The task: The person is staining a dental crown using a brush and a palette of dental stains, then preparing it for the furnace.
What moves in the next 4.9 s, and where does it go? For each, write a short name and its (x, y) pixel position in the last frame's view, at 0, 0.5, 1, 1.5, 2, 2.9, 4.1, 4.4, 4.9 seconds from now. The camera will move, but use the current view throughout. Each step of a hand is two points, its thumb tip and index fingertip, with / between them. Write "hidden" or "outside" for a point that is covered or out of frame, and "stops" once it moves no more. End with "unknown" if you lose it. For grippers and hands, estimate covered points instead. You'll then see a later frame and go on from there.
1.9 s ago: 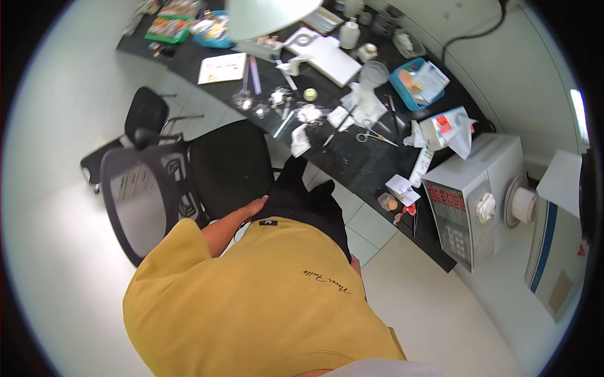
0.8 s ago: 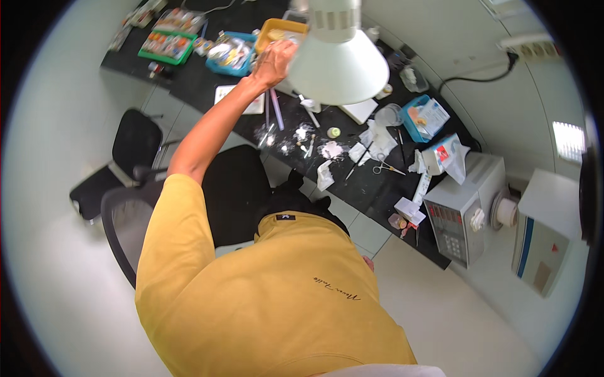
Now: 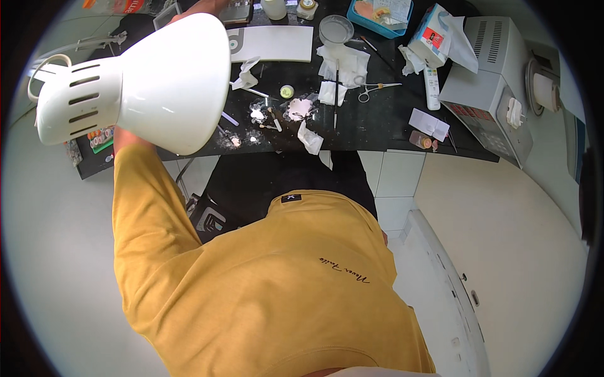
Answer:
white VITA stain palette lid: (236, 11) (237, 15) (208, 50) (177, 98) (181, 136) (195, 118) (185, 126) stops
thin staining brush: (212, 125) (212, 125) (212, 125) (212, 125) (205, 116) (328, 89) (371, 45) stops
black pen-like tool: (378, 54) (378, 54) (378, 54) (378, 54) (378, 54) (378, 54) (381, 40) (380, 41) (308, 155)
left hand: (221, 27)/outside (223, 20)/outside (232, 18)/outside (179, 119)/(175, 74) (188, 149)/(171, 118) (195, 135)/(185, 100) (217, 177)/(197, 159) (226, 179)/(206, 164) (205, 147)/(173, 153)
right hand: (373, 220)/(371, 225) (375, 221)/(372, 225) (380, 212)/(377, 215) (385, 163)/(382, 163) (225, 122)/(226, 115) (326, 116)/(326, 101) (381, 48)/(388, 44) (388, 55)/(392, 50) (316, 141)/(306, 134)

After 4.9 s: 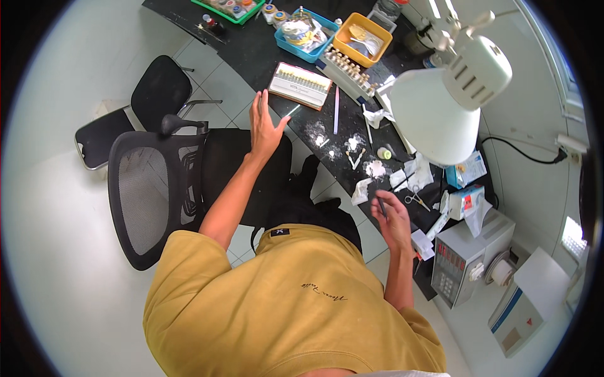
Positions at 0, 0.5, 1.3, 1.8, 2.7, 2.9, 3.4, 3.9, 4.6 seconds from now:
black pen-like tool: (382, 205) (283, 57) (388, 70) hidden hidden hidden hidden hidden hidden
left hand: (289, 115)/(267, 89) (302, 109)/(269, 81) (304, 109)/(276, 82) (295, 106)/(271, 80) outside outside outside outside outside
right hand: (382, 200)/(379, 190) (293, 68)/(291, 56) (390, 65)/(398, 63) (352, 86)/(354, 87) (328, 191)/(329, 184) (347, 214)/(348, 208) (344, 283)/(347, 279) (315, 308)/(318, 306) (339, 311)/(340, 307)

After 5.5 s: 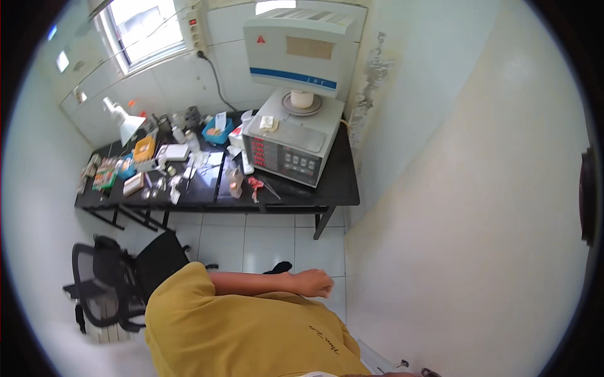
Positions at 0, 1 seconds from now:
cream door: (477, 226) (488, 259)
left hand: (326, 295)/(324, 292) (361, 309)/(360, 305)
right hand: (409, 365)/(411, 366) (425, 350)/(432, 342)

